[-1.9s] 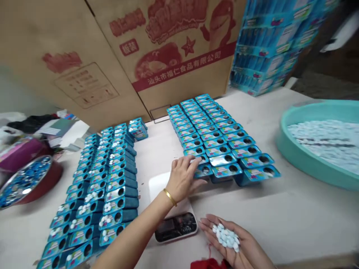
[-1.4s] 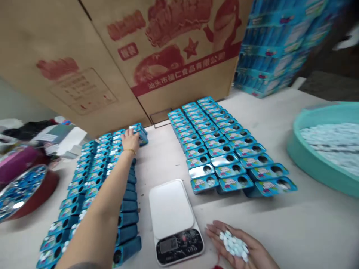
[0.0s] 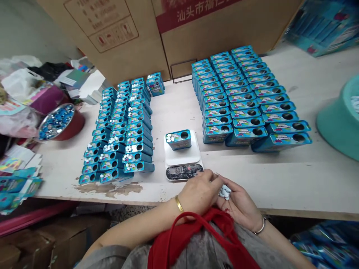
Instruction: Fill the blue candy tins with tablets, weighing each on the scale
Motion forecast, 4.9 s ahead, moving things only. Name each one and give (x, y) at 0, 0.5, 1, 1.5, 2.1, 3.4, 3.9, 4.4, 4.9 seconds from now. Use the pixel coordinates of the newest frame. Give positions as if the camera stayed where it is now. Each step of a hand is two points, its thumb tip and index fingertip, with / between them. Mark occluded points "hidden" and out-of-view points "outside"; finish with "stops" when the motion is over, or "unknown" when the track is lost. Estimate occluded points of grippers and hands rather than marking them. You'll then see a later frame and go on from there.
handful of white tablets: (225, 192) (210, 172) (204, 156) (207, 157) (212, 162) (214, 173) (206, 161) (212, 164) (230, 179)
blue candy tin: (178, 139) (178, 139) (191, 144) (185, 144) (177, 140) stops
left hand: (216, 189)/(219, 184) (183, 150)/(168, 131) (182, 149)/(188, 139) (185, 154)/(196, 154) (178, 146)/(171, 136) (212, 179)/(211, 180) (195, 154)/(196, 154) (175, 135)/(175, 134) (147, 141)/(144, 140)
right hand: (215, 178)/(213, 173) (206, 162)/(198, 158) (206, 144)/(204, 140) (204, 145)/(202, 140) (211, 152)/(206, 147) (208, 163)/(202, 157) (207, 151)/(202, 147) (212, 155)/(207, 149) (230, 171)/(223, 162)

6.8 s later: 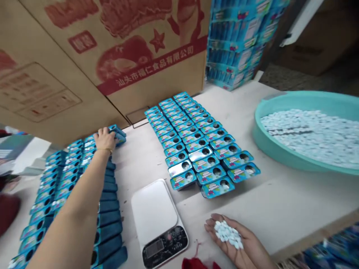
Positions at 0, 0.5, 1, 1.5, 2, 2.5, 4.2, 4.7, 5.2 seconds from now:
handful of white tablets: (228, 234) (232, 259) outside outside outside outside (218, 241) outside outside
blue candy tin: (117, 137) (154, 205) (150, 215) (192, 198) stops
blue candy tin: (114, 129) (114, 129) (114, 129) (114, 129) (114, 129) (114, 129) (118, 146) (151, 218) (148, 223)
left hand: (118, 139)/(116, 137) (154, 213)/(147, 214) (132, 246)/(128, 242) (124, 253)/(126, 242) outside/(187, 260) (164, 247)/(163, 242) (117, 147)/(116, 147) (156, 227)/(150, 219) outside
right hand: (222, 219)/(215, 217) (223, 241)/(213, 237) (222, 257)/(208, 246) (211, 253)/(198, 243) (183, 245)/(178, 254) (181, 241)/(171, 251) (207, 226)/(202, 225) (214, 258)/(203, 257) outside

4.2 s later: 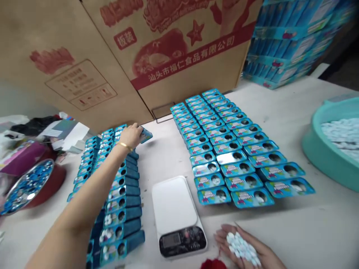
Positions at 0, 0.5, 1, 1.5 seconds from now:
handful of white tablets: (243, 248) outside outside outside
blue candy tin: (144, 135) (173, 207) (169, 211) (169, 211)
left hand: (143, 135)/(141, 135) (180, 217)/(174, 208) outside outside
right hand: (231, 229)/(225, 227) (239, 264)/(226, 259) outside outside

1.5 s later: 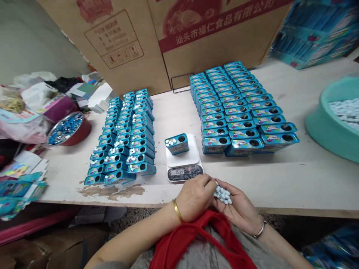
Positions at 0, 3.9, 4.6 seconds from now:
handful of white tablets: (223, 195) (230, 184) (225, 190)
blue candy tin: (139, 168) (139, 168) (178, 143)
left hand: (214, 192)/(214, 190) (155, 129)/(155, 128) (179, 146)/(176, 146)
right hand: (214, 182)/(210, 178) (221, 178)/(216, 175) (217, 177)/(209, 176)

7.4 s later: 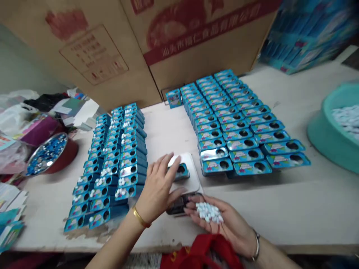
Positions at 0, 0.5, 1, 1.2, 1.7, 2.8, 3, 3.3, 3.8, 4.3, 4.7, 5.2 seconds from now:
handful of white tablets: (209, 213) (218, 207) (227, 201) (228, 217) (230, 232) (235, 229) (231, 226) (221, 216) (209, 213) (212, 216) (234, 218) (215, 217)
blue candy tin: (179, 172) (172, 106) (176, 104) stops
blue candy tin: (127, 193) (127, 193) (127, 193) (135, 193) (161, 180) (177, 171) stops
left hand: (186, 189)/(185, 170) (171, 108)/(171, 102) (167, 118)/(167, 111) (145, 177)/(142, 170) (162, 194)/(156, 192) (226, 225)/(226, 218) (222, 221)/(223, 214) (199, 209)/(202, 200) (170, 178)/(173, 175) (198, 202)/(197, 194) (143, 171)/(143, 170) (207, 214)/(208, 209)

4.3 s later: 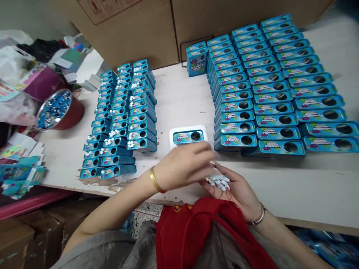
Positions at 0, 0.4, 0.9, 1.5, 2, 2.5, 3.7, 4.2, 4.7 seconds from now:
handful of white tablets: (219, 182) (239, 186) (221, 183) (219, 182) (219, 181) (220, 177) (241, 185) (240, 180) (238, 175)
blue candy tin: (188, 138) (188, 138) (188, 138) (188, 138) (188, 138) (188, 138) (188, 138) (187, 73) (198, 54)
left hand: (214, 167)/(212, 160) (153, 129)/(152, 129) (216, 180)/(216, 176) (212, 175)/(215, 174) (208, 174)/(212, 174) (196, 145)/(201, 144) (177, 134)/(177, 127) (183, 79)/(186, 70) (183, 78)/(183, 67)
right hand: (213, 166)/(207, 163) (235, 177)/(227, 168) (214, 166)/(210, 165) (215, 165)/(213, 165) (215, 166)/(209, 163) (218, 162)/(203, 158) (238, 174)/(226, 166) unknown

